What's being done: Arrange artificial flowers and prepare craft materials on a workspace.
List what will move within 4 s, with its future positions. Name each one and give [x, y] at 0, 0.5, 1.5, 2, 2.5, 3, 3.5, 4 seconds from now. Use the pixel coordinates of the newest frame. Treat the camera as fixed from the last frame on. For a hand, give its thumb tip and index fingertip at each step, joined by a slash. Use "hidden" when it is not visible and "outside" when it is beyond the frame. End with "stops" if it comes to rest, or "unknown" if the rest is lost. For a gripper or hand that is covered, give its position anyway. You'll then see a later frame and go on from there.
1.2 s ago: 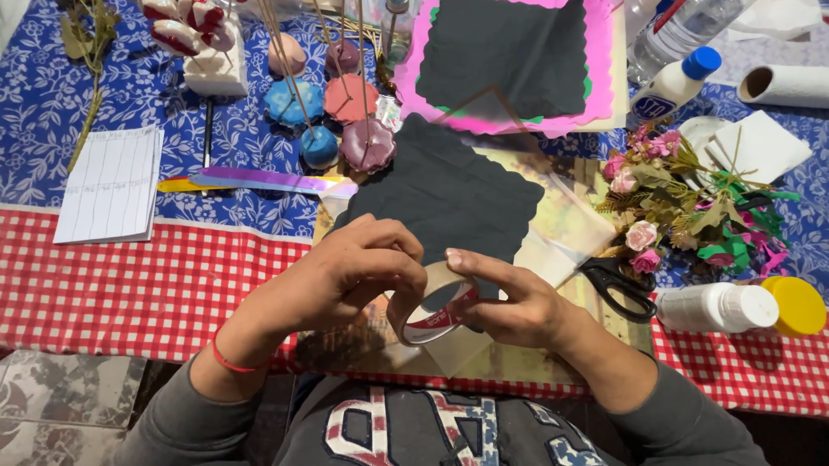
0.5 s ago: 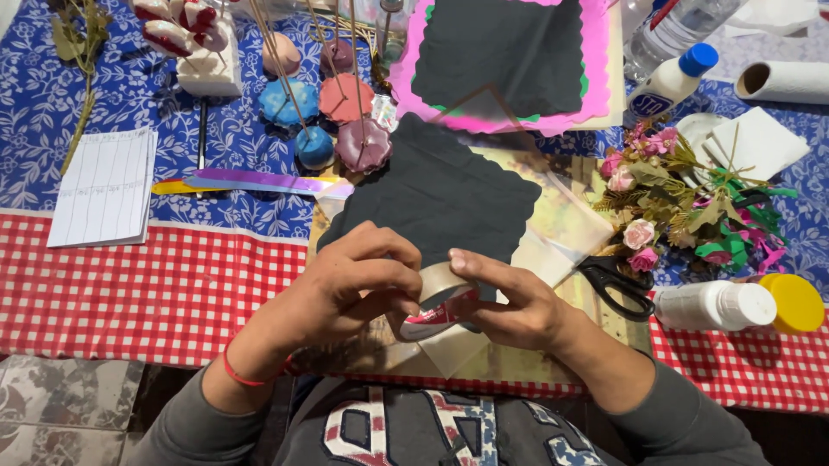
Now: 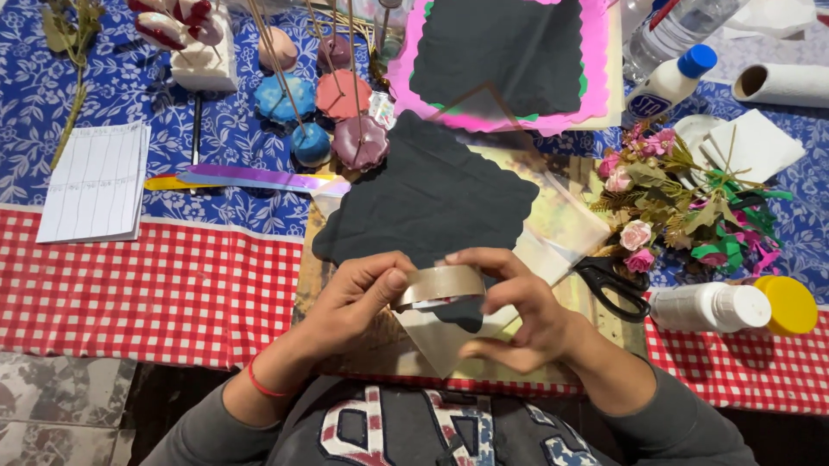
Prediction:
roll of clear adhesive tape: [438, 286] [440, 282] [452, 275] [450, 277] [448, 275] [447, 280] [442, 280] [449, 288]
left hand: [404, 280]/[415, 301] [413, 277]/[414, 292] [430, 282]/[458, 274] [441, 277]/[453, 283] [450, 287]/[448, 286] [448, 290]/[434, 294] [447, 290]/[426, 293] [446, 304]/[440, 296]
right hand: [464, 336]/[483, 308] [472, 297]/[481, 259] [499, 267]/[486, 239] [491, 272]/[480, 243] [494, 270]/[483, 241] [484, 282]/[482, 252] [477, 290]/[484, 262] [467, 319]/[480, 286]

